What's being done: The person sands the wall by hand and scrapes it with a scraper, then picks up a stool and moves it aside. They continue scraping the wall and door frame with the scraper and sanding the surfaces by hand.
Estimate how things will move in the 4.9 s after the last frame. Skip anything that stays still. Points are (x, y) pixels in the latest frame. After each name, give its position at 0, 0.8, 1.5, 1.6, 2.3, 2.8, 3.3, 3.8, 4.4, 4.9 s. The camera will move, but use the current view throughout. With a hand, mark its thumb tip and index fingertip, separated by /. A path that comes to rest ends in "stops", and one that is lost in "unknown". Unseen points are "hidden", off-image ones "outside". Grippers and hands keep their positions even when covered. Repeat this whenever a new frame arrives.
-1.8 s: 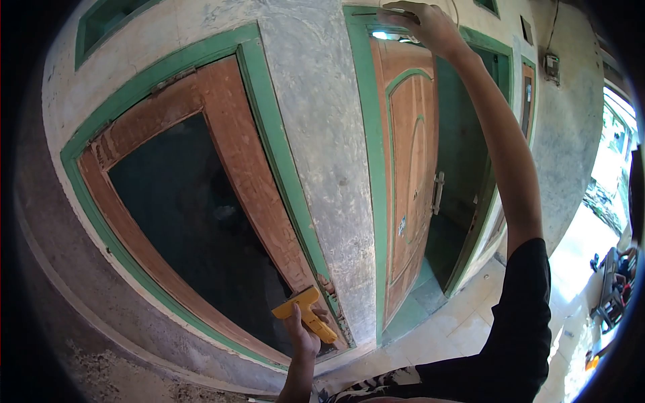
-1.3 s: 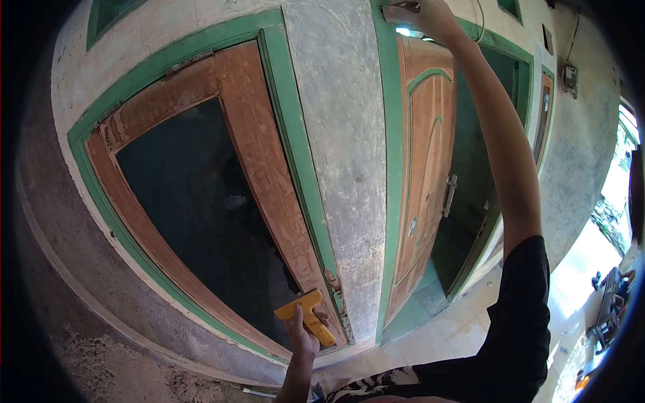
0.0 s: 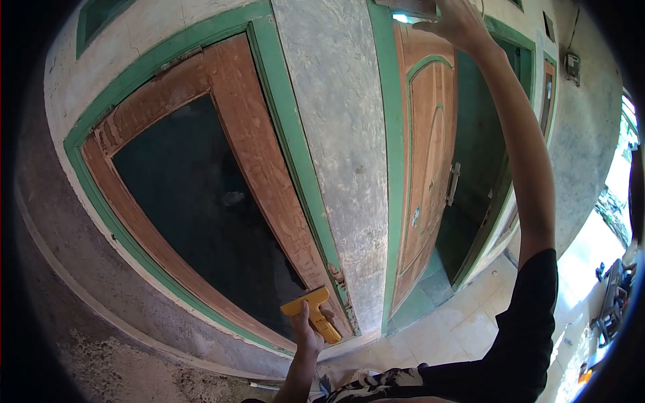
yellow scraper: (312, 307) (330, 295) (351, 274) (351, 275) (348, 279) (347, 280) (349, 283) (347, 286) (359, 257) (360, 252)
left hand: (299, 301)/(307, 293) (324, 291)/(327, 290) (326, 277)/(329, 271) (327, 278)/(328, 270) (328, 273)/(327, 267) (328, 276)/(323, 274) (315, 263)/(314, 266) (324, 275)/(327, 271) (339, 283)/(339, 266) (347, 281)/(346, 256)
right hand: (412, 24)/outside (331, 321)/(326, 322) (353, 299)/(353, 305) (354, 299)/(354, 306) (353, 306)/(351, 305) (353, 307)/(353, 307) (356, 308)/(356, 309) (357, 305)/(354, 312) (368, 273)/(356, 275) (368, 268)/(358, 271)

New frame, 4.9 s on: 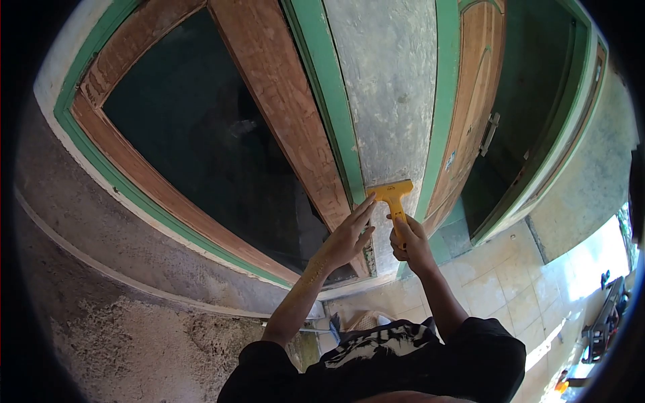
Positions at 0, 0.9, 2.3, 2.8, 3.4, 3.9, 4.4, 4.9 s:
yellow scraper: (392, 196) (392, 192) (386, 207) (387, 209) (381, 208) (369, 161) outside hidden
left hand: (373, 229)/(375, 200) (370, 227)/(373, 198) (386, 253)/(381, 208) (387, 253)/(380, 207) unknown
right hand: (399, 217)/(388, 218) (399, 207)/(391, 211) (383, 221)/(385, 220) (383, 221)/(386, 221) (378, 222)/(382, 222) (385, 189)/(384, 159) outside unknown

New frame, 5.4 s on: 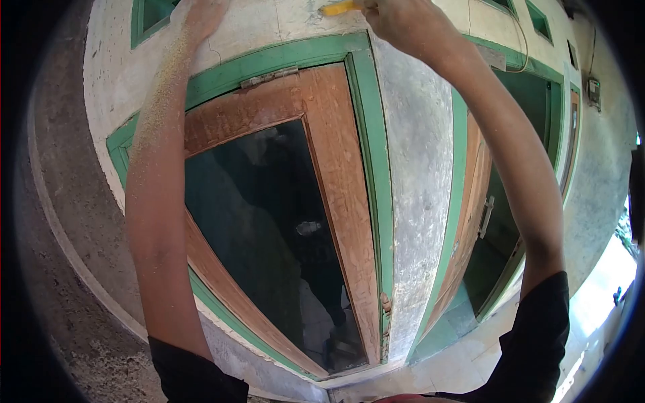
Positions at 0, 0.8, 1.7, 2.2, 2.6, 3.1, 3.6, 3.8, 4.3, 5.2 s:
yellow scraper: (343, 7) hidden hidden hidden hidden hidden hidden hidden hidden (369, 29)
left hand: outside outside outside outside outside outside outside outside (413, 31)/outside (413, 45)/(410, 29)
right hand: (375, 4)/(379, 14) outside outside/(386, 2) outside outside outside outside outside (385, 3)/outside (412, 46)/(418, 46)

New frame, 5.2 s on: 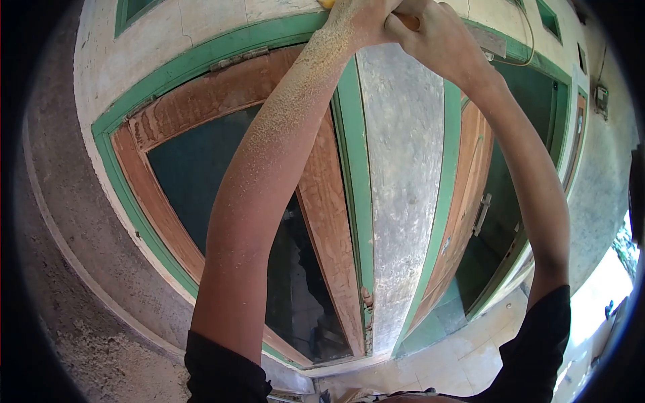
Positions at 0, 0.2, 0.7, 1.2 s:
yellow scraper: (348, 6) (346, 10) (341, 13) outside
left hand: (399, 23)/(397, 7) (406, 19)/(398, 3) (408, 18)/(398, 3) (389, 13)/(374, 2)
right hand: (392, 21)/(402, 23) (394, 20)/(409, 17) (389, 19)/(398, 14) outside/(384, 8)

